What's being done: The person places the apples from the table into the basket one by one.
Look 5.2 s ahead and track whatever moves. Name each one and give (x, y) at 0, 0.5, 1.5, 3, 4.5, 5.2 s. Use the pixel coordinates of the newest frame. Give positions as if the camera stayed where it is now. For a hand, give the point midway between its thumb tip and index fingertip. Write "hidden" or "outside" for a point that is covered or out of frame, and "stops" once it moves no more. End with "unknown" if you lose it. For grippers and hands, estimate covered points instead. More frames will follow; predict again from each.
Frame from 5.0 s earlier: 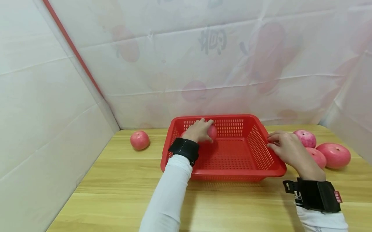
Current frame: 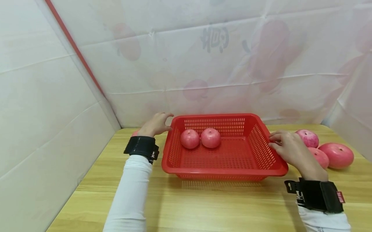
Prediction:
pink apple: (139, 138) (139, 138) (139, 138) (143, 140) (146, 134) (152, 127)
left hand: (175, 123) (166, 126) (155, 130) (148, 138) (152, 133) (157, 126)

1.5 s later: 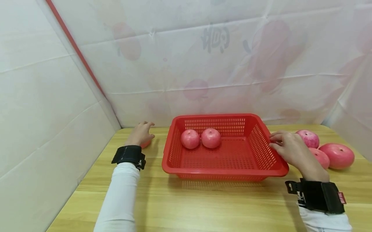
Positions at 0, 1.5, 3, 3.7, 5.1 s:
pink apple: (143, 140) (143, 140) (147, 134) (152, 127) (170, 118)
left hand: (155, 130) (148, 138) (153, 133) (158, 126) (176, 116)

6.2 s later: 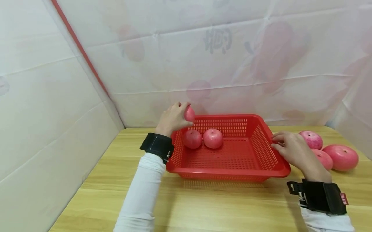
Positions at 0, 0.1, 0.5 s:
pink apple: (188, 115) (189, 115) (197, 117)
left hand: (194, 114) (196, 114) (204, 115)

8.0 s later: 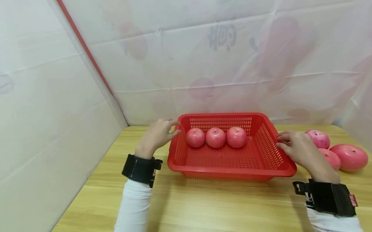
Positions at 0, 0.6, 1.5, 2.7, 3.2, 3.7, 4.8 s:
pink apple: (327, 160) (327, 160) (327, 160) (327, 160) (327, 160) (327, 160) (311, 161)
left hand: (182, 130) (178, 141) stops
right hand: (280, 144) (281, 143) (282, 144) (303, 137) (314, 140) (319, 145) (314, 158)

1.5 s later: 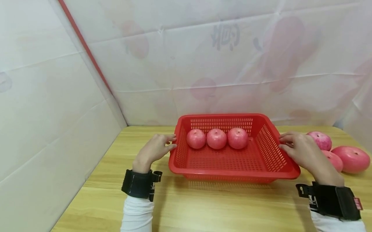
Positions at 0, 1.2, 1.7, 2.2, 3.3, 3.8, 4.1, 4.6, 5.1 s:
pink apple: (329, 162) (329, 162) (329, 162) (329, 162) (316, 163) (316, 163) (314, 159) (313, 147) (311, 140)
right hand: (284, 145) (305, 138) (316, 141) (321, 146) (316, 159) (314, 158) (314, 153) (315, 140) (314, 132)

